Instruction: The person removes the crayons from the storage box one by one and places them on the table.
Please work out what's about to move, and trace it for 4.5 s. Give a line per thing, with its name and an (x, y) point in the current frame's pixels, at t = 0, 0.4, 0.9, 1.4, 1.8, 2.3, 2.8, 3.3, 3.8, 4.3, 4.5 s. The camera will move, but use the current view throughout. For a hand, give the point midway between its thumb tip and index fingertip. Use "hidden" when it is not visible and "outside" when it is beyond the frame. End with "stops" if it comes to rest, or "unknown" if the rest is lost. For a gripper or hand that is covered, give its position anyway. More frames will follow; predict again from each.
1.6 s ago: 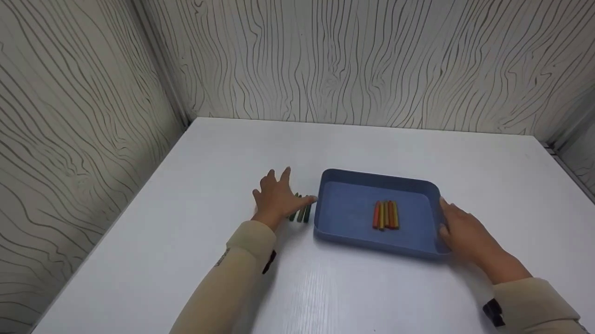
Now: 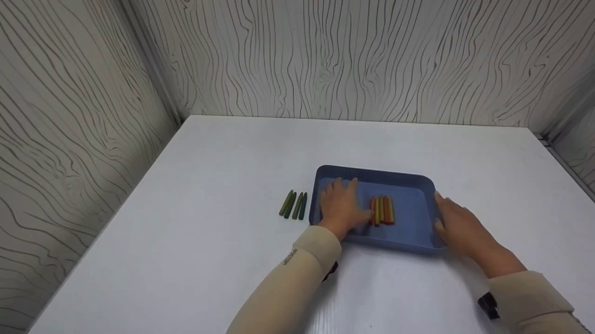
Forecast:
orange-red crayon: (373, 208) (373, 208) (373, 208) (372, 207) (372, 203) (366, 201) (346, 183) (320, 177) (290, 180) (280, 192) (281, 197)
left hand: (370, 201) (375, 210) (377, 219) (378, 222) (376, 220) (369, 214) (351, 196) (323, 192) (296, 194) (285, 204) (286, 209)

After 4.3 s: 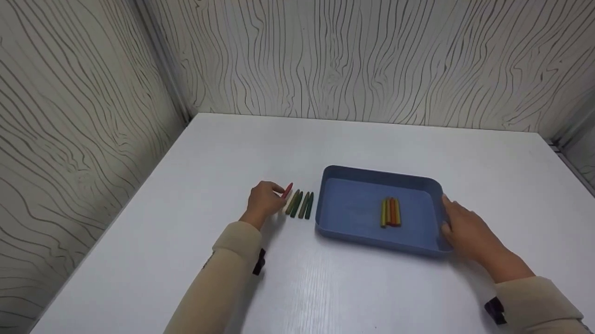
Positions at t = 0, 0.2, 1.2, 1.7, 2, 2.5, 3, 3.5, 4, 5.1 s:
orange-red crayon: (287, 191) (289, 196) (289, 198) (286, 204) stops
left hand: (292, 203) (292, 208) (292, 208) (293, 197) (294, 192) (303, 182) (327, 177) (351, 183) (373, 195) (391, 221)

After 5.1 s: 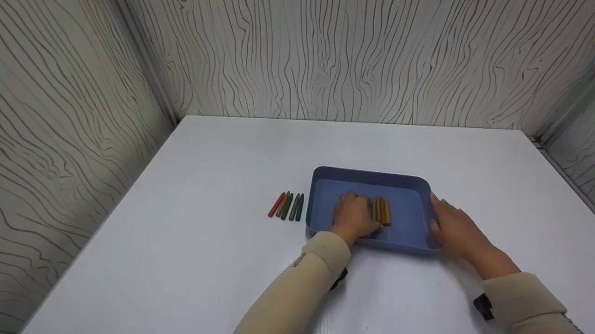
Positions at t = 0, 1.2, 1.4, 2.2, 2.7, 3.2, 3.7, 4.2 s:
yellow-green crayon: (375, 211) (372, 206) (368, 204) (340, 183) (313, 180) (284, 186) (273, 197) (274, 200)
left hand: (381, 220) (375, 219) (372, 215) (344, 195) (317, 193) (291, 198) (283, 206) (281, 210)

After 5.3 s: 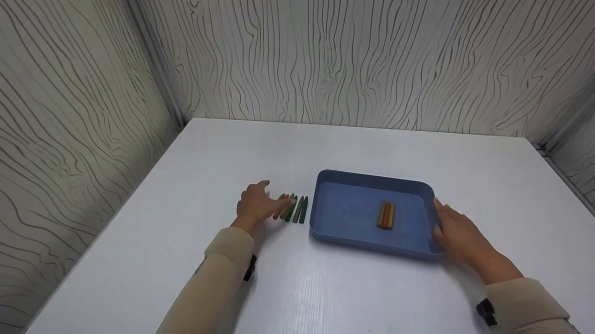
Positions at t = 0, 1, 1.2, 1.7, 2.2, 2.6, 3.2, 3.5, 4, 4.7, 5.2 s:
olive-brown crayon: (382, 215) (382, 215) (382, 215) (382, 215) (382, 215) (382, 215) (382, 213) (382, 212) (378, 206) (337, 184) (294, 183)
left hand: (287, 198) (335, 183) (348, 185) (374, 195) (385, 210) (384, 218) (387, 227) (386, 227) (382, 219) (341, 198) (299, 197)

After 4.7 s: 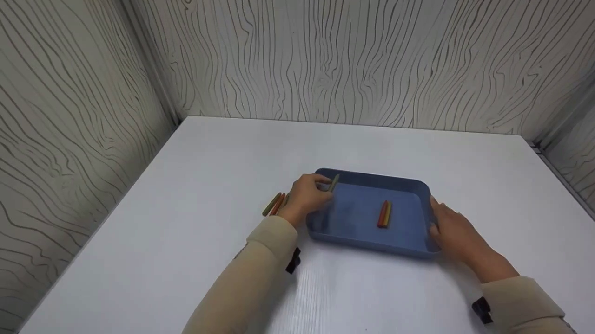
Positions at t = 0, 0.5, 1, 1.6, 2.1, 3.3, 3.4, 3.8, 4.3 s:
olive-brown crayon: (334, 183) (290, 182) (270, 192) (268, 198) (268, 199) hidden hidden (267, 202) (267, 202)
left hand: (337, 196) (295, 196) (276, 205) (271, 210) (271, 206) (301, 175) (309, 173) (339, 174) (370, 192)

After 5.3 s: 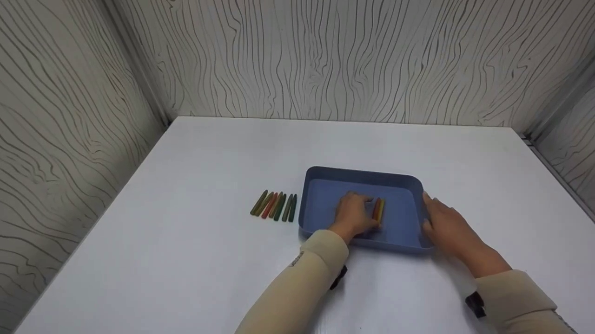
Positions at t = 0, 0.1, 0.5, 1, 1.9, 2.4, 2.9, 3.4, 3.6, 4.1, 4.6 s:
red crayon: (376, 210) (376, 210) (376, 209) (378, 208) (358, 184) (316, 177) (272, 180) (257, 190) (254, 194) stops
left hand: (383, 220) (384, 221) (384, 223) (379, 220) (358, 199) (317, 191) (277, 194) (260, 204) (259, 208) (257, 212) (260, 204)

